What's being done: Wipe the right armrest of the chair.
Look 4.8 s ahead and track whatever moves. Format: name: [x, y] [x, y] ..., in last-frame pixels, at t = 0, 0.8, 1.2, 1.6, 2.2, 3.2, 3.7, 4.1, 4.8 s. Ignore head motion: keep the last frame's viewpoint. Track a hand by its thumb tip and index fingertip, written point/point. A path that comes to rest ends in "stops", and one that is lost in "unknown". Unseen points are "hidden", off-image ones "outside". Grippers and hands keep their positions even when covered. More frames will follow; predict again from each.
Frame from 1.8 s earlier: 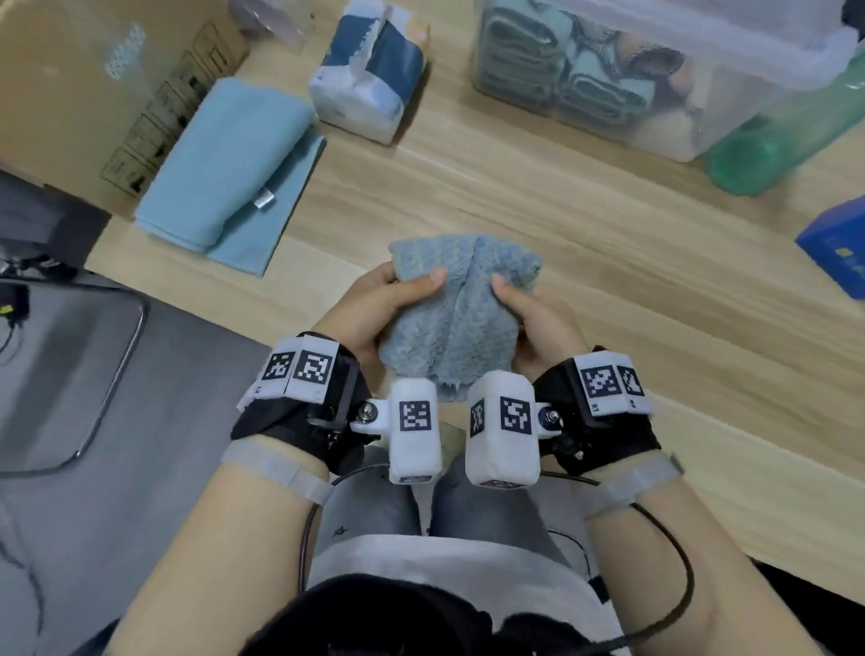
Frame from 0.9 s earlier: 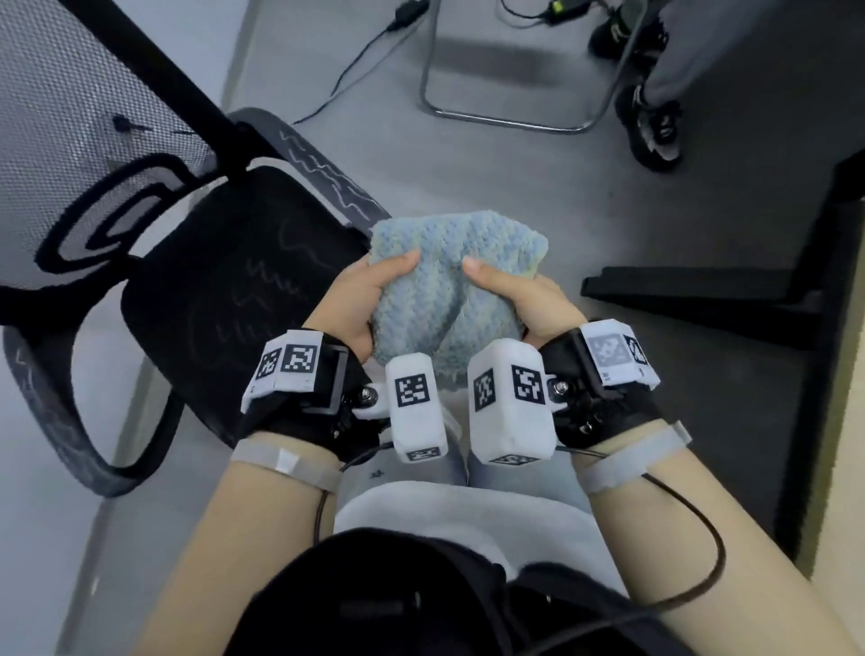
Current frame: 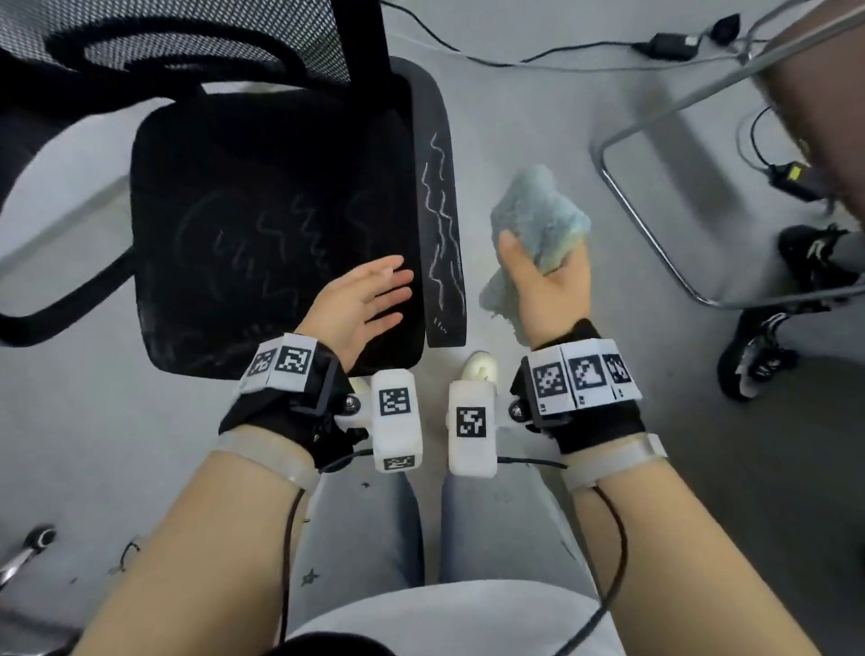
light blue fluffy rag: [537, 233] [440, 253] [444, 148] [445, 158] [447, 191] [437, 206] [446, 266] [451, 305] [453, 328]
black mesh office chair: [277, 223] [276, 226] [273, 232] [277, 230] [273, 236] [282, 234] [282, 239] [287, 245] [285, 250]
left hand: [390, 268]/[407, 255] [418, 310]/[424, 303] [414, 324]/[419, 314] [411, 326]/[416, 317] [410, 326]/[422, 319] [427, 341]/[434, 327] [429, 337]/[436, 320] [416, 373]/[442, 327] [405, 367]/[435, 317]
right hand: [498, 233]/[517, 220] [436, 296]/[426, 266] [434, 162]/[429, 143] [435, 189]/[426, 174] [436, 218]/[431, 201] [426, 237]/[423, 213] [444, 307]/[435, 283] [457, 347]/[441, 332] [456, 370]/[444, 350]

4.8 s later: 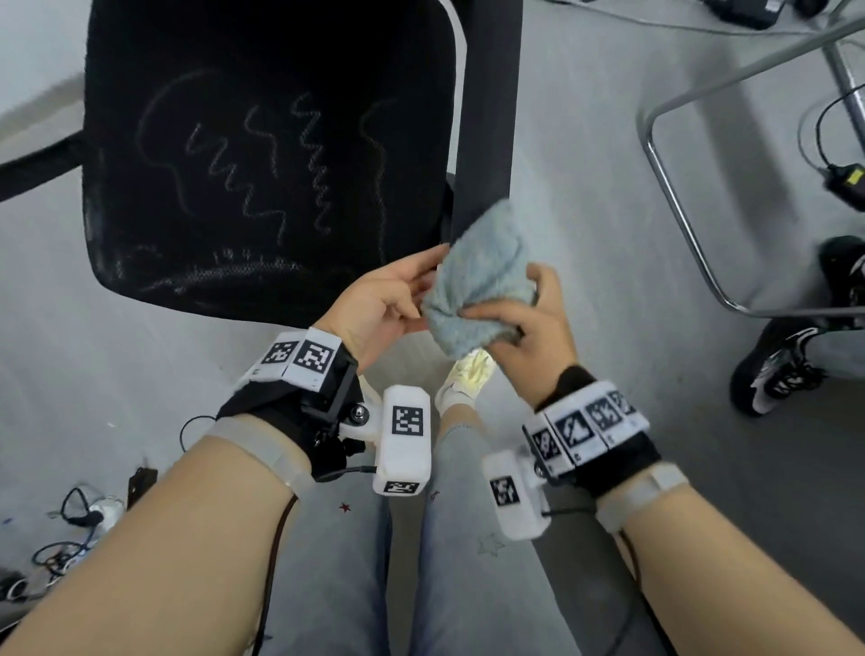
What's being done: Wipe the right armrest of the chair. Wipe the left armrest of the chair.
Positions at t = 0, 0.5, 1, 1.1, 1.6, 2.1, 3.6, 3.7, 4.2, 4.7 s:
light blue fluffy rag: [480, 277] [475, 167] [571, 161] [563, 210] [543, 148] [213, 186] outside outside outside outside
black mesh office chair: [270, 135] [270, 129] [273, 121] [276, 117] [268, 127] [105, 138] [1, 119] outside [0, 134] [18, 138]
left hand: [414, 316]/[461, 256] [427, 273]/[442, 290] [448, 284]/[439, 303] [454, 276]/[445, 299] [476, 270]/[480, 253] [106, 192]/[129, 163] outside outside outside outside
right hand: [474, 332]/[465, 303] [461, 211]/[454, 184] [561, 136]/[554, 154] [553, 184]/[543, 202] [528, 118]/[519, 126] [190, 154]/[178, 170] outside outside outside outside

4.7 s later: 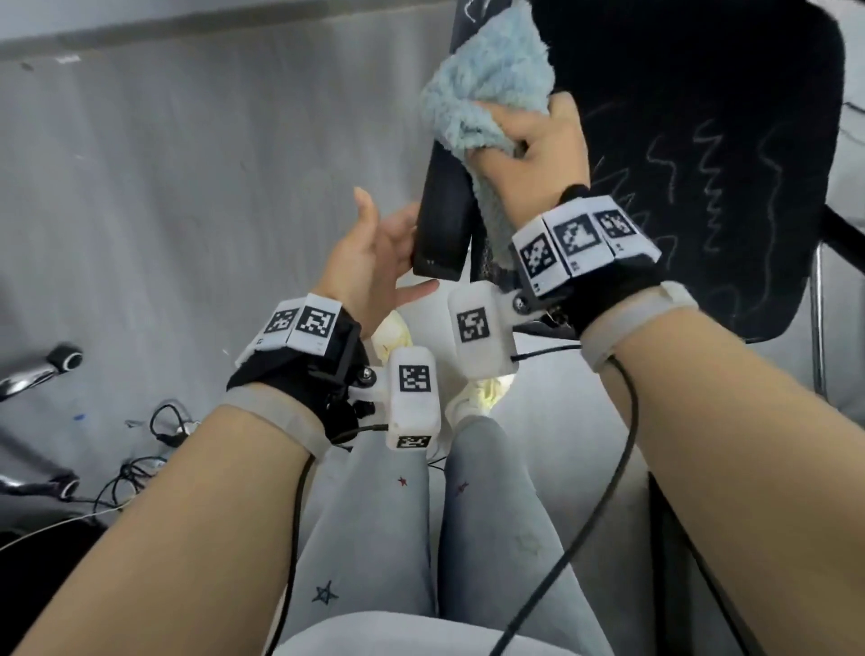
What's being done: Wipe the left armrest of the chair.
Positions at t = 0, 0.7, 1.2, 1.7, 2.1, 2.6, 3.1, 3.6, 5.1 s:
light blue fluffy rag: [489, 92] [447, 203] [484, 182] [483, 162] [467, 158] [464, 159] [452, 131] [452, 116] [414, 159]
black mesh office chair: [669, 156] [665, 162] [661, 153] [661, 146] [657, 138] [651, 129] [652, 127] [649, 126] [620, 155]
left hand: [361, 189]/[445, 206] [360, 197]/[434, 220] [414, 243]/[465, 268] [474, 262]/[473, 221] [481, 286]/[478, 221] [471, 241]/[478, 197] [444, 259]/[475, 171] [465, 265]/[480, 179] [317, 185]/[414, 200]
right hand: [470, 138]/[465, 91] [442, 267]/[418, 239] [480, 236]/[456, 204] [478, 199]/[461, 152] [464, 198]/[439, 150] [464, 197]/[438, 139] [444, 146]/[437, 82] [446, 131]/[446, 57] [409, 210]/[379, 162]

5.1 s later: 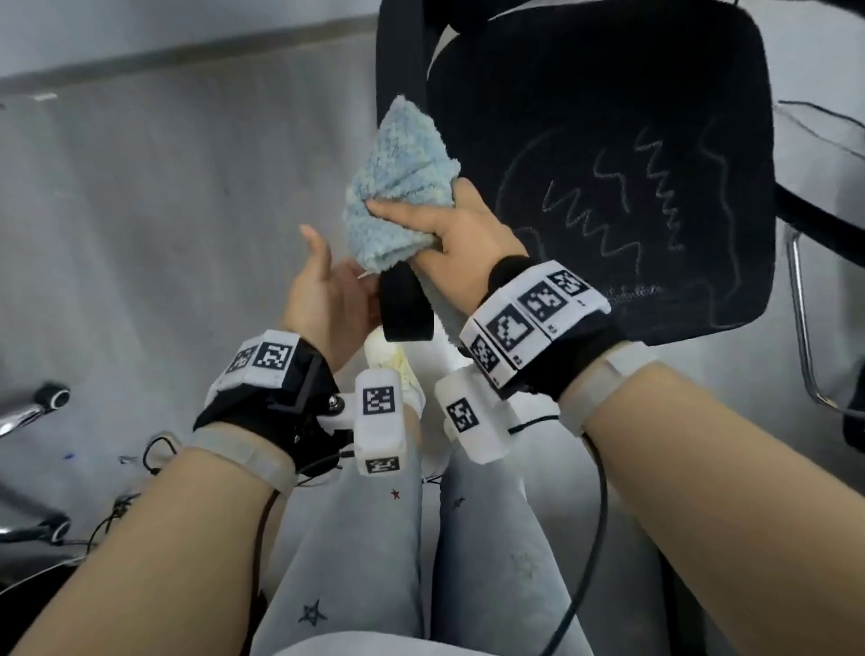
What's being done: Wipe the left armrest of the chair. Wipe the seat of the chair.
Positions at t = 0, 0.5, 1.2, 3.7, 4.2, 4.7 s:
light blue fluffy rag: [401, 187] [414, 290] [712, 270] [557, 160] [553, 192] [556, 190]
left hand: [306, 217]/[403, 225] [370, 178]/[410, 214] [580, 282]/[551, 240] [535, 285]/[461, 209] [557, 270]/[470, 205] [556, 274]/[470, 198]
right hand: [400, 237]/[367, 191] [434, 346]/[390, 321] [725, 272]/[718, 254] [542, 205]/[511, 151] [544, 227]/[512, 182] [552, 223]/[513, 194]

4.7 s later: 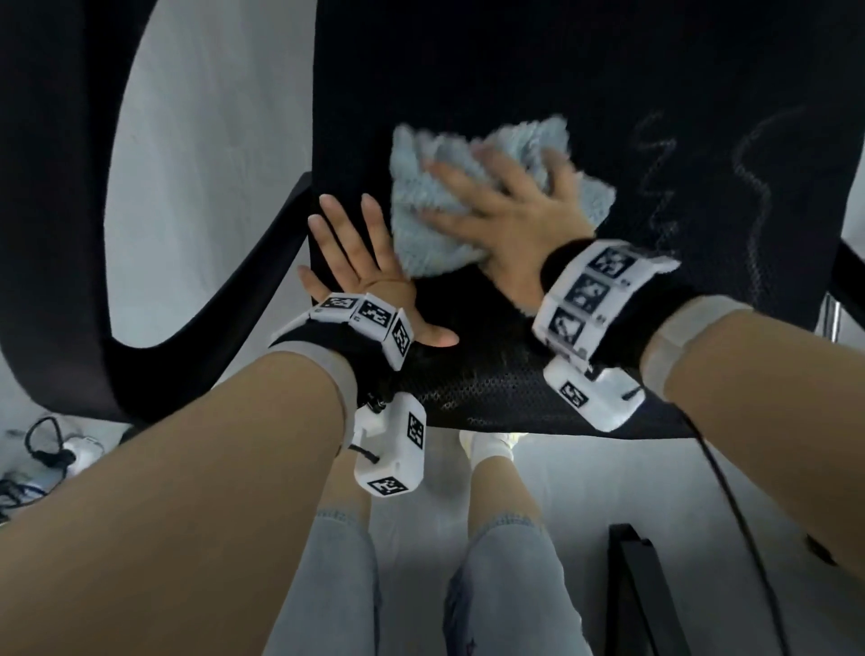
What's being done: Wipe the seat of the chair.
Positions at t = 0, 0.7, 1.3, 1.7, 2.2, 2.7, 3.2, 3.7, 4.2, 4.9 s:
light blue fluffy rag: [487, 193] [463, 197] [483, 186] [510, 207] [644, 213] [677, 218] [603, 230] [620, 268] [612, 284] [557, 187]
left hand: [479, 318]/[348, 190] [478, 304]/[368, 207] [396, 331]/[335, 205] [401, 336]/[336, 211] [393, 332]/[337, 205] [519, 349]/[457, 202] [546, 329]/[462, 191] [571, 290]/[460, 178] [576, 292]/[460, 188] [509, 324]/[454, 212]
right hand: [478, 243]/[417, 191] [441, 252]/[385, 185] [479, 242]/[425, 169] [508, 268]/[460, 190] [607, 274]/[610, 184] [637, 272]/[636, 186] [578, 286]/[568, 193] [595, 319]/[580, 239] [592, 336]/[573, 251] [510, 234]/[477, 164]

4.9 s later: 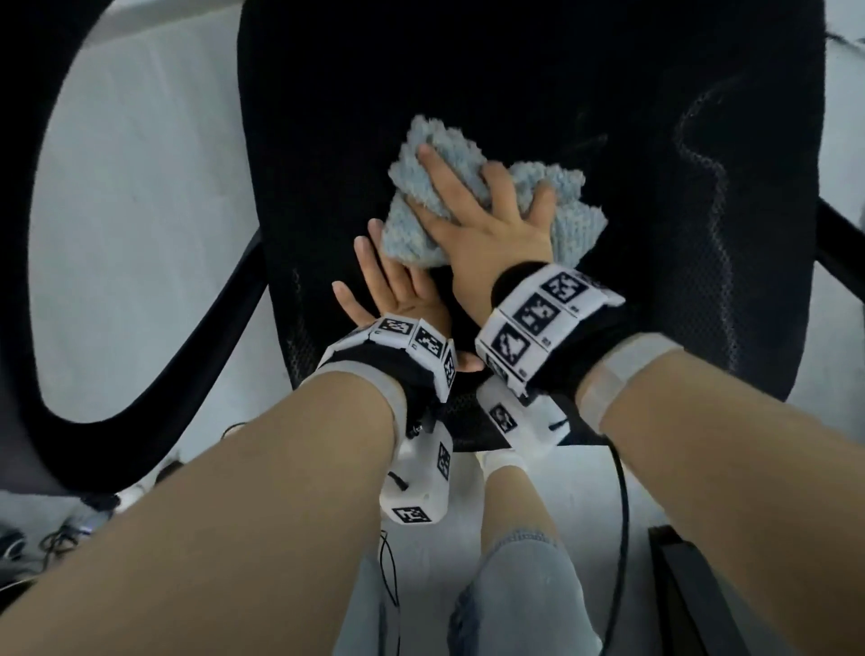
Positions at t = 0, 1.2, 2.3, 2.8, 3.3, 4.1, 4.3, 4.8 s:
light blue fluffy rag: [484, 200] [603, 119] [605, 158] [615, 168] [607, 160] [623, 253] [656, 275] [688, 305]
left hand: [472, 340]/[398, 236] [497, 344]/[391, 222] [541, 253]/[483, 191] [555, 282]/[485, 185] [529, 266]/[482, 176] [536, 340]/[482, 179] [537, 345]/[482, 183] [574, 335]/[485, 177]
right hand: [445, 253]/[400, 191] [590, 192]/[553, 82] [584, 217]/[559, 112] [597, 231]/[568, 125] [585, 214]/[566, 114] [598, 320]/[584, 217] [631, 321]/[613, 228] [654, 354]/[672, 256]

